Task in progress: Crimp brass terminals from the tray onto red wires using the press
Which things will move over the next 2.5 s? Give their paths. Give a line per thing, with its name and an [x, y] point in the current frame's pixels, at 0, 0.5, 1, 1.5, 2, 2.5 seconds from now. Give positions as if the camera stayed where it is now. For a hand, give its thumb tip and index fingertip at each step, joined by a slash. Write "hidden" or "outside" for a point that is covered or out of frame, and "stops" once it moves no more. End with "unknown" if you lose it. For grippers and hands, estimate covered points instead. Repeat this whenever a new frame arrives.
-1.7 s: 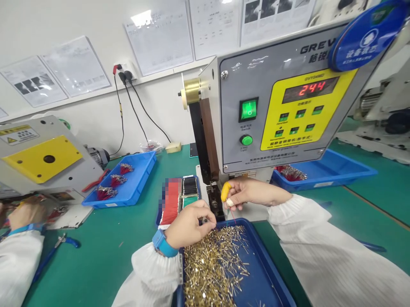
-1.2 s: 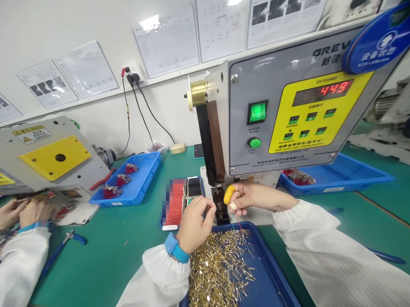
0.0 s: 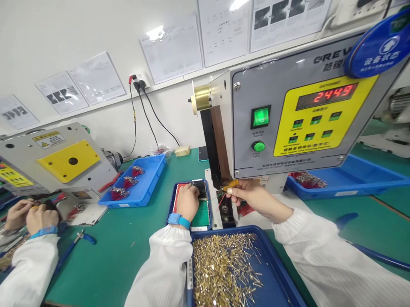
short black wire: [192, 184] [214, 190] stops
left hand: [194, 193]/[198, 197] [207, 192]/[212, 192] stops

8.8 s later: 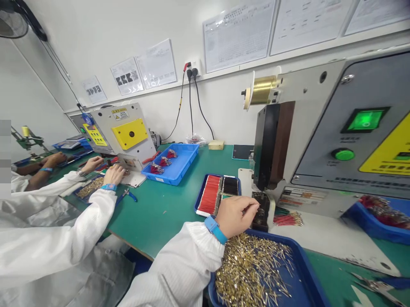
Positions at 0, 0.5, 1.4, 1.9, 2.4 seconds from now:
blue-handled pliers: [392, 306] [362, 283] [325, 253] [284, 215] [281, 212]

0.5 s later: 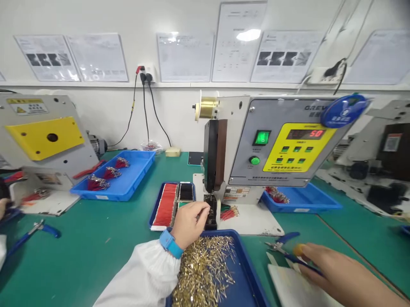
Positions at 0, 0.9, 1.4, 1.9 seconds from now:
blue-handled pliers: [271, 251] [252, 236] [226, 212] [224, 210]

